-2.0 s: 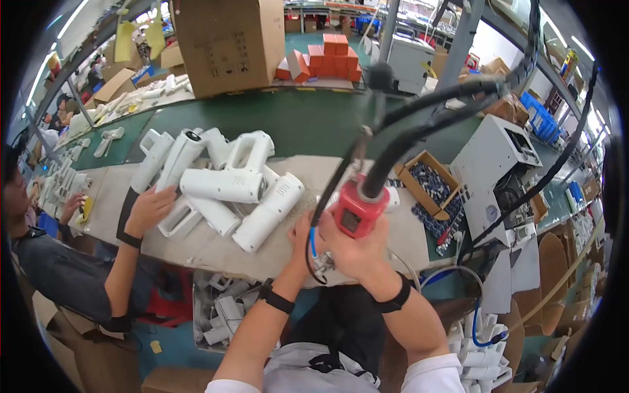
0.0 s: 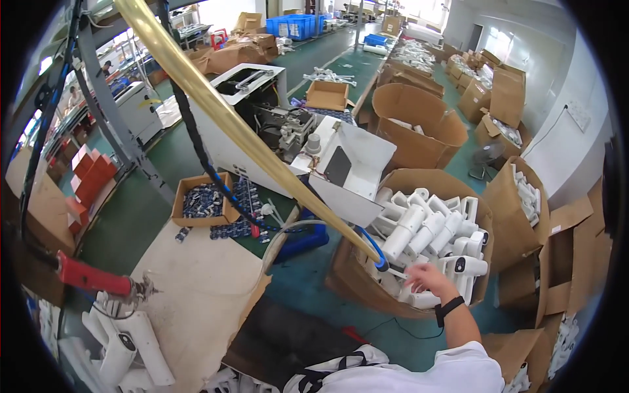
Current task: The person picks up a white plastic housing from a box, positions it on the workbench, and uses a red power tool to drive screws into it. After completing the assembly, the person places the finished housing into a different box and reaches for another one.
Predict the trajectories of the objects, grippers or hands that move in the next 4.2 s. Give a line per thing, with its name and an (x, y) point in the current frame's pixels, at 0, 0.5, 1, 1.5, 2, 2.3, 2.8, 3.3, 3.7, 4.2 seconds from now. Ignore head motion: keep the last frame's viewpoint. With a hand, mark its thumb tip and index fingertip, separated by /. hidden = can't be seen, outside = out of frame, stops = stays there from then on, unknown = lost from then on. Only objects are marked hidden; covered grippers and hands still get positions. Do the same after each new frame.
red power screwdriver: (96, 278) (96, 278) (118, 233) (133, 242) (136, 248) (141, 233) (141, 257) (103, 260) (110, 273) (108, 251)
white plastic housing: hidden (195, 353) (189, 331) (186, 332) (190, 330) (185, 329) (189, 329) (197, 322) (197, 317) (194, 306)
right hand: (417, 267)/(412, 269) (221, 356)/(190, 317) (109, 256)/(110, 234) (120, 257)/(124, 253) (125, 266)/(131, 262) (124, 253)/(131, 252) (133, 273)/(140, 273) (97, 283)/(102, 281) (105, 288)/(111, 286) (104, 274)/(107, 267)

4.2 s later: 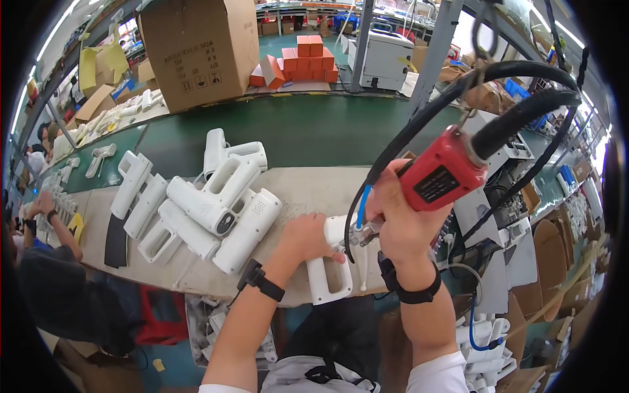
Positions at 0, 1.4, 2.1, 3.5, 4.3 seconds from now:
red power screwdriver: (436, 175) (325, 152) (322, 173) (439, 216) (378, 215)
white plastic housing: (332, 246) (330, 242) (334, 238) (331, 222) (312, 223)
left hand: (341, 263)/(321, 228) (328, 258)/(306, 235) (327, 260)/(308, 227) (324, 245)/(293, 213) (326, 244)/(296, 214)
right hand: (376, 173)/(383, 171) (288, 155)/(293, 164) (281, 180)/(285, 182) (387, 221)/(395, 222) (319, 243)/(328, 237)

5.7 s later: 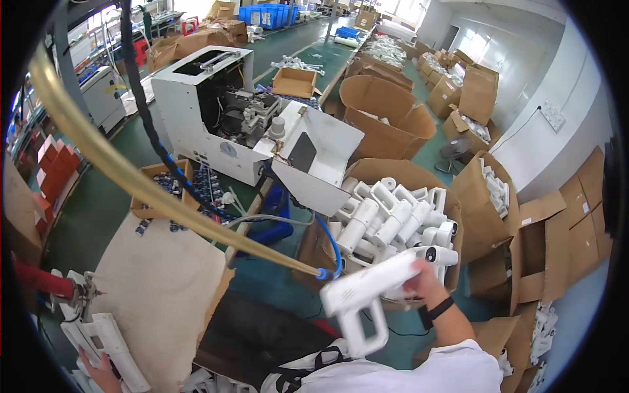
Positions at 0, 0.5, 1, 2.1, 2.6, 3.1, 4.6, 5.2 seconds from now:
red power screwdriver: (47, 282) (47, 282) (103, 239) (143, 197) (163, 177) (141, 225) (127, 239) (95, 222)
white plastic housing: (90, 349) (98, 331) (113, 383) (156, 335) (154, 329) (158, 326) (166, 307) (164, 297)
left hand: (102, 353)/(79, 342) (101, 352)/(77, 339) outside (176, 304)/(157, 301) (173, 302)/(152, 296) (168, 328)/(139, 307) (175, 311)/(141, 295) (170, 315)/(144, 310)
right hand: (414, 263)/(399, 264) (376, 274)/(360, 286) (80, 300)/(67, 268) (82, 255)/(86, 252) (79, 255)/(82, 251) (92, 275)/(97, 277) (80, 296)/(86, 295) (50, 292)/(55, 292)

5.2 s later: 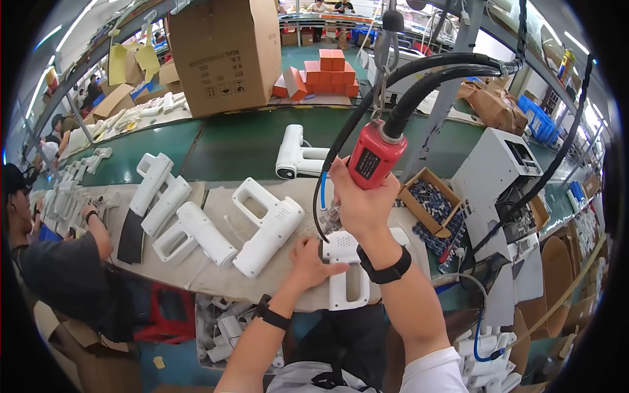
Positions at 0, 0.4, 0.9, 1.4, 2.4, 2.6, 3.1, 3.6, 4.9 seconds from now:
red power screwdriver: (374, 157) (361, 175) (358, 181) (432, 166) (450, 193) (414, 199) (402, 185) (283, 204) (355, 202)
white plastic housing: (352, 252) (350, 251) (355, 244) (351, 245) (347, 220) (344, 219) (331, 225) (342, 209) hidden
left hand: (348, 267)/(326, 239) (347, 263)/(324, 232) (346, 269)/(325, 232) (348, 267)/(323, 227) (339, 246)/(314, 213) (339, 245)/(316, 213) (338, 244)/(317, 213) (312, 256)/(304, 232) (300, 143)/(290, 138)
right hand: (335, 161)/(337, 167) (329, 172)/(333, 175) (322, 189)/(326, 190) (370, 178)/(373, 176) (408, 204)/(412, 200) (387, 206)/(393, 207) (368, 211)/(372, 209) (312, 222)/(320, 199) outside/(454, 388)

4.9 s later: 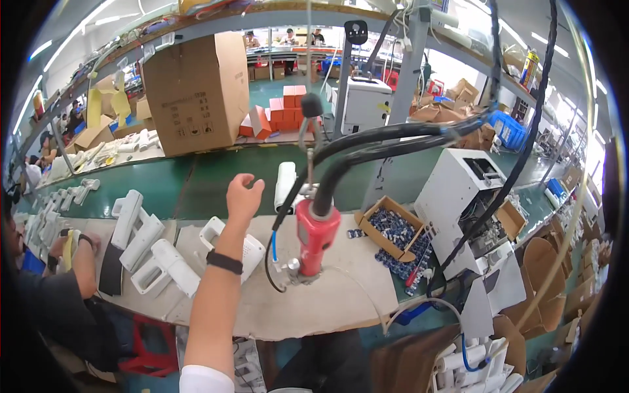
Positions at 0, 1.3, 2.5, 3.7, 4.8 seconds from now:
red power screwdriver: (316, 236) (468, 255) (427, 221) (344, 205) (386, 198)
white plastic housing: (288, 187) (296, 283) (292, 291) (300, 292) (302, 282)
left hand: (260, 183)/(251, 179) (291, 316)/(308, 296) (334, 297)/(320, 276) (317, 310)/(301, 274) (306, 297)/(283, 264)
right hand: outside (417, 257)/(428, 247) (372, 220)/(377, 218) (301, 207)/(304, 214) (303, 211)/(306, 213)

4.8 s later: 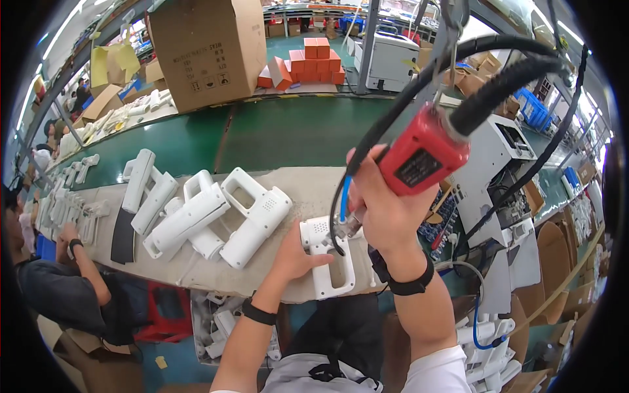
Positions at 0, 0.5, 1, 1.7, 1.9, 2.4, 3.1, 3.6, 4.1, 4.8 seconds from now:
red power screwdriver: (421, 155) (333, 137) (366, 147) (386, 148) (353, 159) (442, 165) (409, 193) (452, 173) (486, 194) (484, 197)
white plastic housing: (332, 241) (326, 235) (327, 238) (326, 235) (327, 237) (327, 215) (329, 214) (342, 217) stops
left hand: (332, 257)/(307, 221) (332, 258)/(306, 228) (328, 254)/(305, 219) (330, 256)/(303, 217) (330, 256)/(305, 219) (328, 243)/(299, 210) (329, 239)/(296, 205) (347, 266)/(351, 248) (342, 263)/(344, 257) (348, 258)/(349, 242)
right hand: (353, 158)/(355, 162) (295, 146)/(298, 151) (310, 157)/(310, 156) (320, 162)/(322, 158) (309, 169)/(312, 171) (370, 169)/(373, 170) (363, 197)/(364, 194) (398, 184)/(392, 182) (425, 200)/(416, 191) (418, 203)/(415, 194)

